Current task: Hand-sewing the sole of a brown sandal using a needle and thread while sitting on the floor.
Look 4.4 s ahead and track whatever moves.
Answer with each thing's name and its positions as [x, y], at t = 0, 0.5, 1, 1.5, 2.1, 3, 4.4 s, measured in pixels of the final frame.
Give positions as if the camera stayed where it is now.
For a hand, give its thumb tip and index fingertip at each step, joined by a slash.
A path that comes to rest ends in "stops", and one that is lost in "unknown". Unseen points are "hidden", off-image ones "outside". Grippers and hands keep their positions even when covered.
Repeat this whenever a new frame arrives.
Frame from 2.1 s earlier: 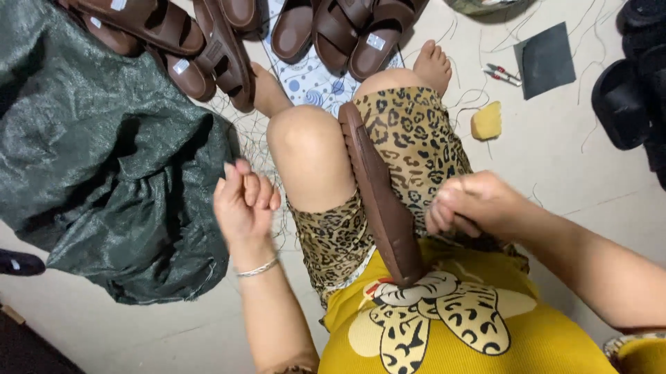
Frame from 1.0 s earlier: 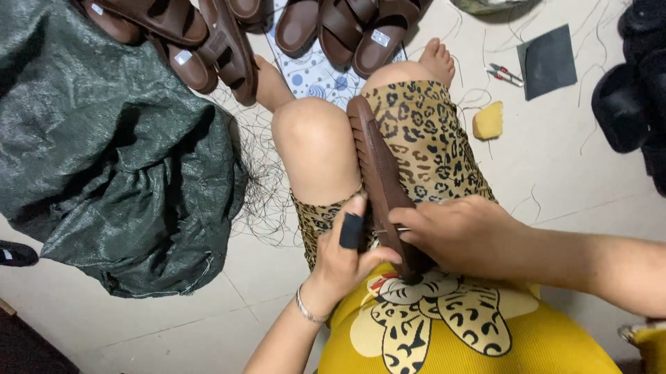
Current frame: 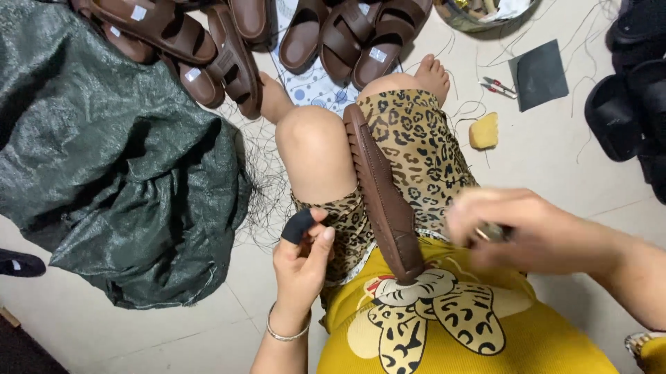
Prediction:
sewing awl needle: [487, 233] [433, 236] [665, 81] [437, 232] [420, 228] [396, 221] [395, 220]
dark sewing thread: hidden [411, 229] [410, 236] [409, 245] hidden hidden hidden
left hand: [330, 233]/[322, 216] [351, 241]/[351, 222] [250, 234]/[248, 229] [380, 242]/[358, 235] [250, 222]/[241, 205] [399, 253]/[361, 193] [383, 241]/[364, 208]
right hand: [476, 268]/[465, 252] [454, 242]/[432, 212] [641, 77]/[640, 64] [428, 256]/[424, 262] [479, 183]/[458, 153] [395, 223]/[387, 207] [398, 224]/[407, 216]

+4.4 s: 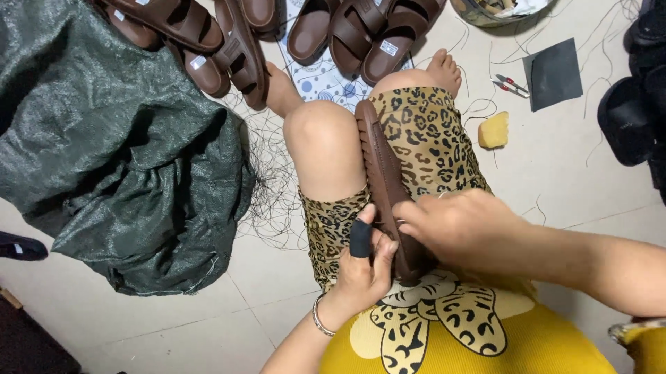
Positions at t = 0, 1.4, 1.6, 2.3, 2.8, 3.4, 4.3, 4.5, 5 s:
sewing awl needle: [402, 222] [595, 129] [573, 141] [499, 183] [447, 212] [465, 208] [491, 201] [511, 221] [479, 195]
dark sewing thread: hidden [516, 153] hidden hidden hidden hidden [436, 202] [429, 206] [410, 216]
left hand: [388, 241]/[370, 208] [290, 229]/[289, 211] [281, 229]/[277, 210] [382, 264]/[367, 283] [330, 228]/[304, 203] [400, 243]/[372, 176] [350, 224]/[338, 195] [345, 221]/[325, 189] [334, 221]/[312, 192]
right hand: [405, 227]/[414, 218] [573, 102]/[577, 109] [650, 87]/[657, 59] [436, 207]/[452, 231] [465, 221]/[426, 202] [430, 224]/[416, 211] [475, 220]/[453, 196] [481, 244]/[507, 261] [449, 225]/[431, 193]

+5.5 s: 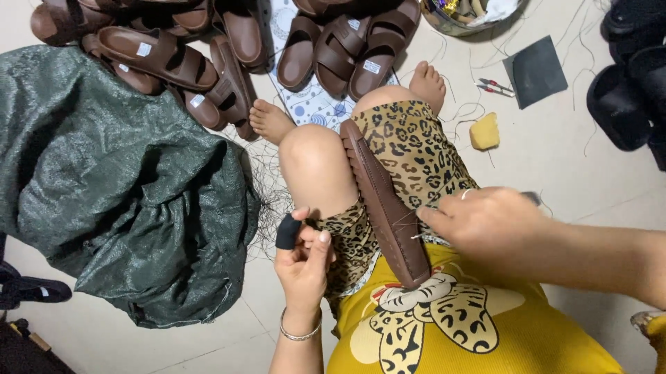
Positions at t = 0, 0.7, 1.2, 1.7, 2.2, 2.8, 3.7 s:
sewing awl needle: [426, 235] [438, 212] [441, 206] [444, 199] [435, 224] [561, 250] [462, 225]
left hand: [325, 236]/[307, 212] [356, 243]/[355, 223] [384, 267]/[366, 281] [359, 248]/[356, 235] [358, 247]/[358, 236] [295, 238]/[292, 222] [336, 239]/[335, 222]
right hand: [458, 239]/[423, 210] [434, 223]/[443, 217] [437, 209]/[428, 198] [436, 208]/[413, 180] [416, 236]/[400, 210] [534, 281]/[535, 274] [443, 241]/[460, 249]

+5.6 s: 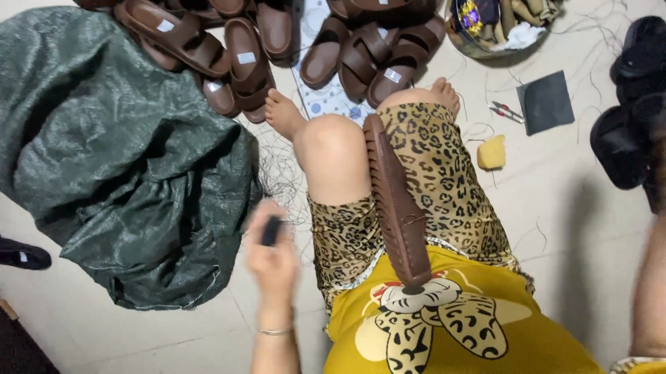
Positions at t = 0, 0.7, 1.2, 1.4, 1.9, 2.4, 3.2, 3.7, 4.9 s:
sewing awl needle: hidden hidden [442, 210] [446, 211] hidden hidden [473, 219] hidden [537, 128]
dark sewing thread: [414, 220] [418, 216] [421, 213] hidden hidden hidden [427, 209] hidden hidden
left hand: [284, 222]/[282, 211] [397, 277]/[378, 293] [378, 234]/[355, 192] [407, 248]/[383, 179] [420, 238]/[382, 170] [395, 233]/[400, 221] [360, 224]/[353, 202] [319, 224]/[323, 210] [313, 238]/[314, 220]
right hand: [626, 129]/[633, 115] [466, 198]/[464, 224] [469, 230]/[433, 204] [467, 236]/[423, 212] [422, 216]/[423, 212] [432, 222]/[423, 197] [446, 234]/[449, 239] [510, 150]/[508, 161] [527, 136]/[525, 90]

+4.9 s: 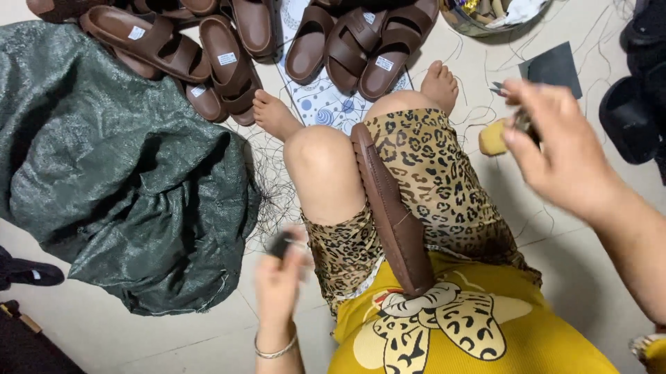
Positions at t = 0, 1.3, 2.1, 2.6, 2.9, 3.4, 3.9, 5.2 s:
sewing awl needle: [522, 124] [395, 214] [461, 213] [459, 221] [458, 226] [456, 234] [512, 134] [406, 213]
dark sewing thread: hidden hidden [403, 218] [444, 191] [472, 172] [417, 237] hidden hidden
left hand: [299, 250]/[299, 231] [400, 240]/[361, 193] [349, 229]/[331, 201] [307, 230]/[302, 221] [337, 237]/[336, 219] [381, 233]/[364, 242] [293, 244]/[286, 224] [374, 256]/[376, 239]
right hand: [512, 132]/[508, 83] [403, 214]/[388, 197] [434, 232]/[445, 242] [482, 133]/[471, 132] [536, 117]/[535, 94] [431, 251]/[419, 247] [507, 143]/[491, 104] [413, 217]/[394, 191]

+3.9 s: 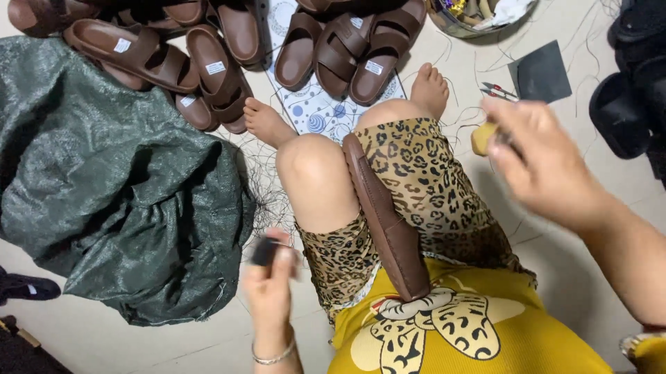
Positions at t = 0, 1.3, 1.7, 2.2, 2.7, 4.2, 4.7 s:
sewing awl needle: [504, 138] [401, 220] [461, 205] [454, 219] [449, 240] [466, 224] [432, 212]
dark sewing thread: hidden hidden hidden [392, 220] [398, 220] [413, 225] [322, 198]
left hand: [289, 252]/[281, 232] [369, 264]/[371, 246] [351, 235]/[343, 213] [342, 233]/[331, 207] [353, 237]/[348, 213] [389, 275]/[371, 297] [390, 252]/[357, 196]
right hand: [499, 148]/[482, 108] [408, 224]/[388, 197] [488, 212]/[451, 186] [435, 259]/[419, 219] [423, 253]/[436, 254] [440, 193]/[462, 222] [440, 233]/[408, 216]

